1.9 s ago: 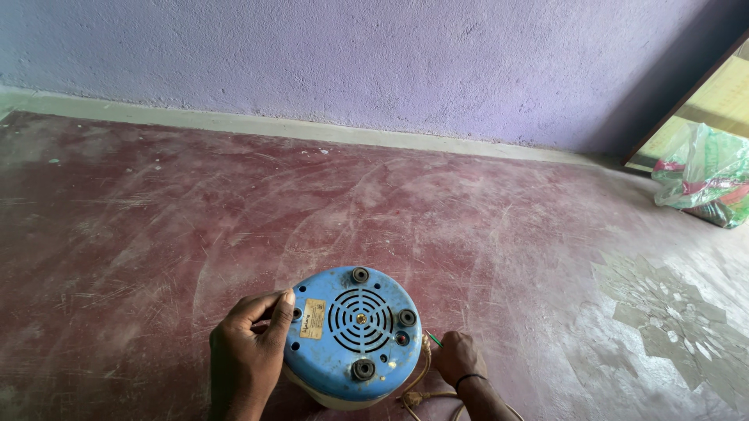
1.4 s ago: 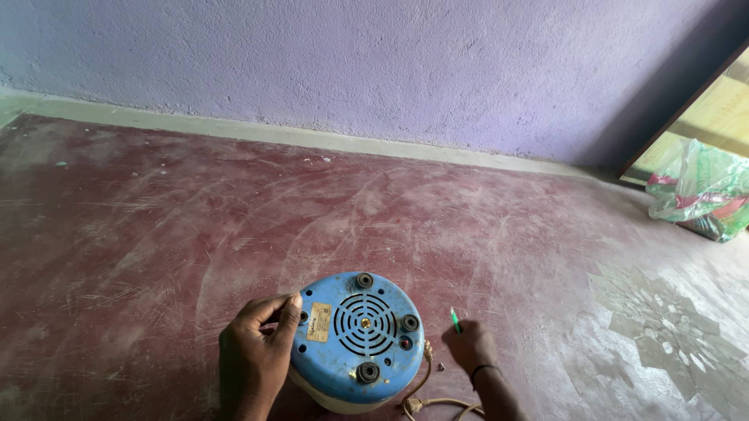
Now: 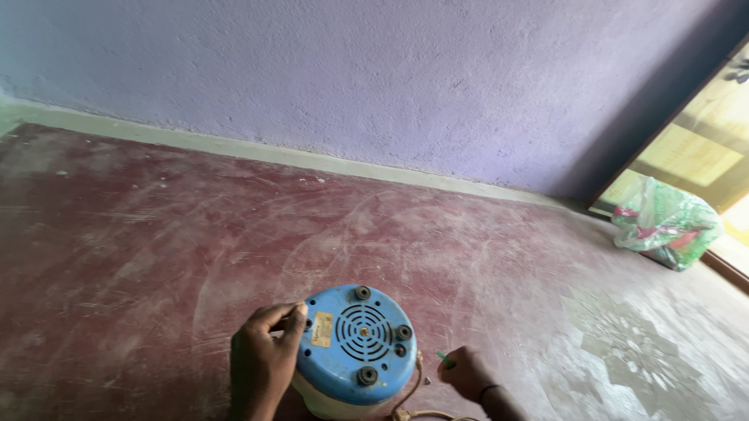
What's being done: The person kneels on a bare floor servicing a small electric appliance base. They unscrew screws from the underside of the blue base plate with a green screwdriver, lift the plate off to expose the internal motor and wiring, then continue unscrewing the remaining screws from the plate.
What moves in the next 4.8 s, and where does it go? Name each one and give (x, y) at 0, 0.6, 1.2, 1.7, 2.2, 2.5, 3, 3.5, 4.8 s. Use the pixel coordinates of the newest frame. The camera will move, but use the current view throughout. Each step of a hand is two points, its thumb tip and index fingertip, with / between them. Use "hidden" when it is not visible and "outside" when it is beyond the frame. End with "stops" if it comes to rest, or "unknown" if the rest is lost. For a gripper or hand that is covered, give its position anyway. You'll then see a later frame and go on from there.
blue and cream mixer base with cord: (355, 349) (353, 346) (357, 343) (346, 351) (346, 355) (353, 342) (350, 354) (359, 340) (327, 353)
green screwdriver: (445, 359) (429, 364) (417, 283) (319, 289) (318, 288) (350, 278) (337, 300) (405, 277) (423, 360)
left hand: (303, 308)/(298, 305) (283, 296)/(295, 309) (286, 293)/(300, 304) (293, 291)/(308, 304) (295, 288)/(312, 306) (293, 289)/(307, 303) (291, 290)/(305, 306) (288, 290)/(304, 302) (243, 327)/(264, 337)
right hand: (438, 372)/(442, 373) (427, 371)/(430, 371) (391, 304)/(390, 299) (323, 294)/(311, 279) (321, 303)/(306, 276) (352, 300)/(339, 271) (341, 314)/(317, 276) (394, 305)/(385, 275) (420, 345)/(408, 339)

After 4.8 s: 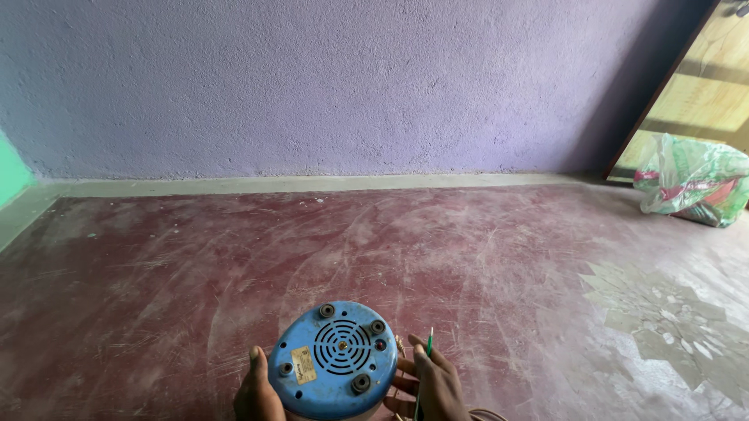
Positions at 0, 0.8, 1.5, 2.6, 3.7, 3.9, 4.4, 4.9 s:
blue and cream mixer base with cord: (334, 361) (343, 388) (357, 411) (354, 406) (347, 393) (345, 384) (345, 377) (345, 374)
green screwdriver: (426, 357) (425, 353) (457, 358) (435, 369) (409, 338) (420, 324) (425, 317) (450, 279)
left hand: (252, 347)/(277, 355) (269, 398)/(295, 411) (239, 420)/outside outside (268, 388)/(278, 386) (267, 374)/(279, 380) (296, 371)/(270, 358) (309, 267)/(272, 277)
right hand: (419, 342)/(412, 339) (416, 339)/(399, 336) (459, 333)/(447, 327) (430, 360)/(420, 355) (409, 349)/(402, 335) (416, 337)/(411, 323) (431, 324)/(431, 316) (446, 286)/(442, 253)

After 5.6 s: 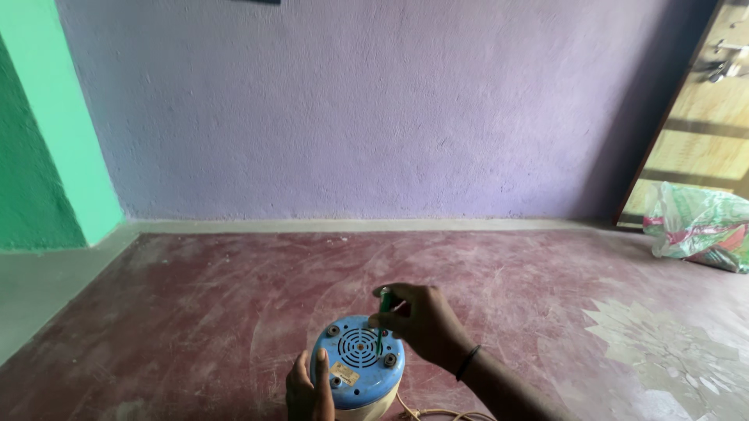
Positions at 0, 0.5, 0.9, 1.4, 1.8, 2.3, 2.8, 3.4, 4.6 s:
blue and cream mixer base with cord: (359, 366) (355, 376) (359, 376) (358, 376) (363, 374) (363, 371) (362, 376) stops
green screwdriver: (384, 312) (361, 359) (364, 366) (375, 362) (361, 420) (384, 380) (410, 344) (402, 307) (401, 329)
left hand: (320, 348)/(300, 351) (284, 361)/(314, 362) (299, 356)/(315, 361) (298, 356)/(311, 362) (301, 352)/(311, 361) (300, 352)/(310, 356) (298, 349)/(306, 361) (338, 320)/(326, 323) (339, 325)/(324, 342)
right hand: (370, 319)/(373, 293) (355, 368)/(352, 343) (361, 376)/(353, 346) (373, 376)/(365, 346) outside/(358, 413) (374, 413)/(369, 404) (404, 349)/(408, 336) (401, 312)/(400, 277) (397, 330)/(395, 309)

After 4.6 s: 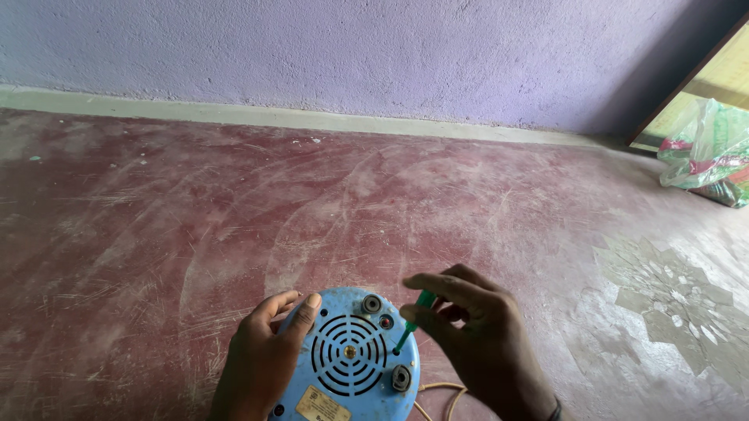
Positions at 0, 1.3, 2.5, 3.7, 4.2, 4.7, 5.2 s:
green screwdriver: (415, 317) (404, 309) (408, 319) (406, 325) (405, 326) (409, 313) (401, 321)
left hand: (315, 292)/(292, 303) (397, 329)/(393, 302) (397, 344)/(395, 313) (385, 341)/(379, 304) (387, 344)/(384, 309) (387, 348)/(389, 316) (390, 346)/(392, 306)
right hand: (409, 319)/(406, 284) (400, 324)/(399, 283) (410, 313)/(396, 291) (411, 315)/(403, 296) (402, 315)/(397, 289) (395, 324)/(392, 295) (402, 322)/(391, 293)

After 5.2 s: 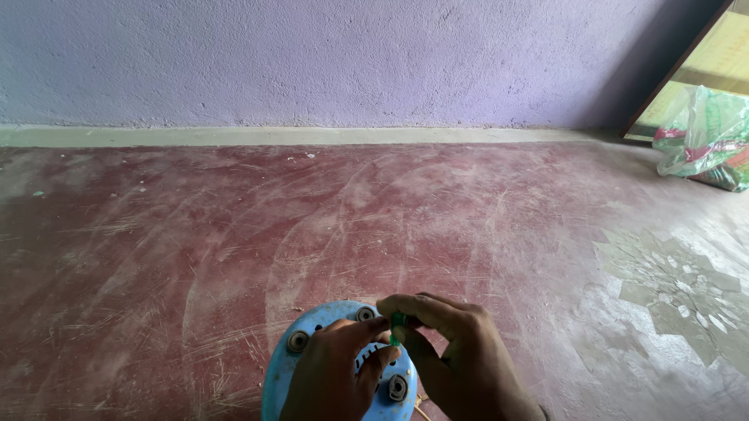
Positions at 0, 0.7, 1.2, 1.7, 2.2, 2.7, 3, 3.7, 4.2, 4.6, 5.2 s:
blue and cream mixer base with cord: (339, 367) (340, 366) (339, 367) (340, 371) (339, 384) (339, 391) (340, 391) (341, 390) (345, 384) (343, 375) (344, 371)
left hand: (391, 356)/(390, 316) (397, 353)/(392, 328) (398, 349)/(394, 333) (403, 351)/(396, 322) (401, 347)/(398, 338) (407, 347)/(407, 326) (404, 341)/(401, 336) (396, 346)/(390, 317) (350, 322)/(338, 307) (306, 310)/(292, 305) (313, 311)/(301, 313)
right hand: (398, 332)/(386, 304) (407, 329)/(400, 310) (395, 336)/(385, 298) (401, 332)/(393, 299) (396, 330)/(391, 303) (403, 322)/(394, 304) (397, 329)/(388, 299) (409, 329)/(394, 307) (410, 324)/(401, 297) (407, 330)/(402, 291) (406, 338)/(397, 306)

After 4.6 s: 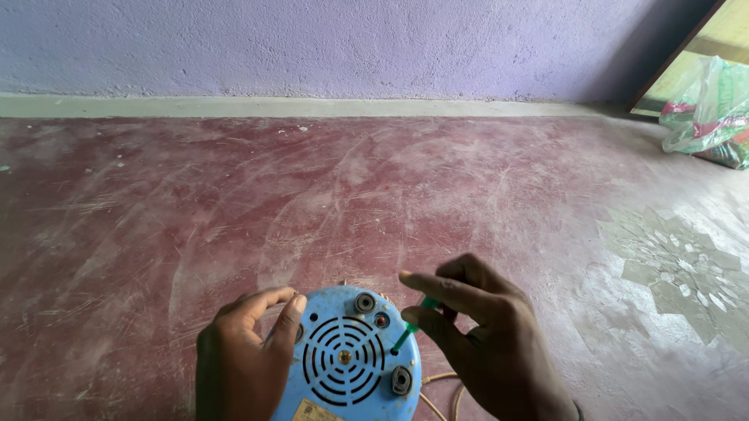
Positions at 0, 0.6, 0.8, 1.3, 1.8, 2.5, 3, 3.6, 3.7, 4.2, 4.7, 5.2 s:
right hand: (411, 317)/(405, 276) (410, 326)/(400, 292) (411, 320)/(408, 290) (423, 322)/(410, 283) (421, 317)/(409, 279) (409, 327)/(399, 297) (417, 314)/(410, 270) (414, 318)/(400, 290) (412, 318)/(399, 288) (414, 316)/(408, 282) (409, 316)/(402, 273) (406, 317)/(399, 281)

